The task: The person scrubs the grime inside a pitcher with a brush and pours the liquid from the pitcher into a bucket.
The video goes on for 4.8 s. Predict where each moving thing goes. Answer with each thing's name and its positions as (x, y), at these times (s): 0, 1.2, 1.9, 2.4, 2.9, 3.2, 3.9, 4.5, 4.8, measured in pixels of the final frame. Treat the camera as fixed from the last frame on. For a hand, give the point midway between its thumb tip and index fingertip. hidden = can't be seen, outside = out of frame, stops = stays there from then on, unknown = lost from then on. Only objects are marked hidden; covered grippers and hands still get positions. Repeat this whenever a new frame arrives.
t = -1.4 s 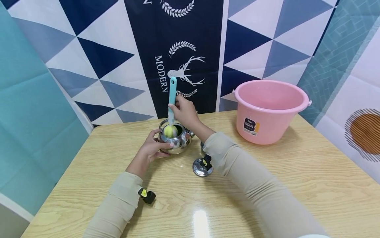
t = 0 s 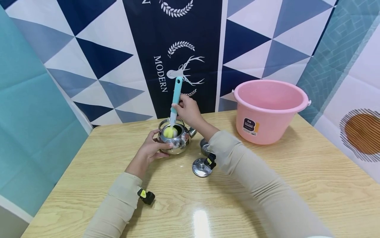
yellow sponge brush with teal handle: (173, 115) (171, 118) (172, 117) (168, 119) stops
right hand: (179, 104) (175, 108) (174, 112) (171, 113) (171, 116) (171, 115) (169, 116) (170, 114) (170, 112)

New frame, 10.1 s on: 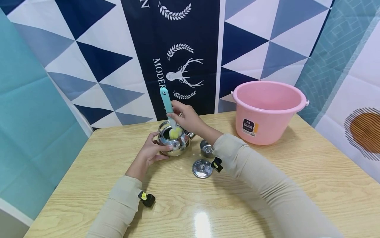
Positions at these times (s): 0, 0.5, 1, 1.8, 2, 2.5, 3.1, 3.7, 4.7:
yellow sponge brush with teal handle: (171, 118) (168, 117) (169, 119) (172, 116) (168, 118) (170, 119) (171, 117) (177, 114) (182, 110)
right hand: (173, 112) (170, 111) (173, 110) (175, 109) (171, 111) (173, 112) (174, 111) (185, 106) (191, 99)

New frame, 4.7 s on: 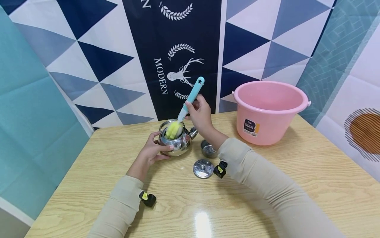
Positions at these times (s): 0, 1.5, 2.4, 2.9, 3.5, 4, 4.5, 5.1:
yellow sponge brush with teal handle: (183, 111) (185, 100) (196, 105) (203, 111) (208, 116) (217, 116) (251, 116) (260, 127)
right hand: (193, 100) (196, 86) (208, 94) (220, 102) (229, 107) (242, 106) (281, 105) (281, 120)

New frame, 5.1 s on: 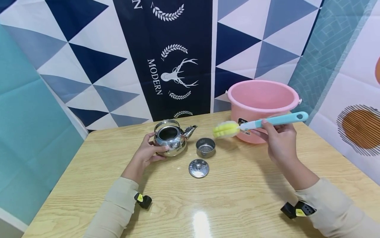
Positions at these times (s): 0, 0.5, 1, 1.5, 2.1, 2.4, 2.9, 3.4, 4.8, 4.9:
yellow sponge brush with teal handle: (253, 125) (242, 136) (236, 159) (233, 173) stops
right hand: (272, 118) (252, 136) (244, 171) (241, 185) (242, 184) (235, 181) (218, 160) (205, 137) (187, 134) (188, 134)

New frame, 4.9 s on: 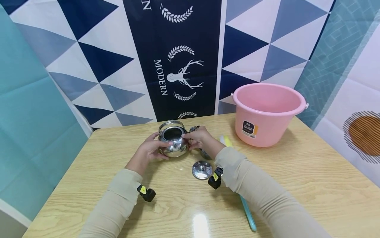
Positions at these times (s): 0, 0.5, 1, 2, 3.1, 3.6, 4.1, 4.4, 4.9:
stainless steel teapot pitcher: (173, 141) (175, 134) (180, 128) (204, 102) (242, 82) (247, 79) (254, 76) stops
left hand: (173, 138) (173, 131) (178, 123) (202, 97) (236, 70) (244, 66) (247, 65) (250, 66) (252, 69)
right hand: (193, 135) (193, 127) (203, 119) (228, 97) (268, 69) (275, 69) unknown

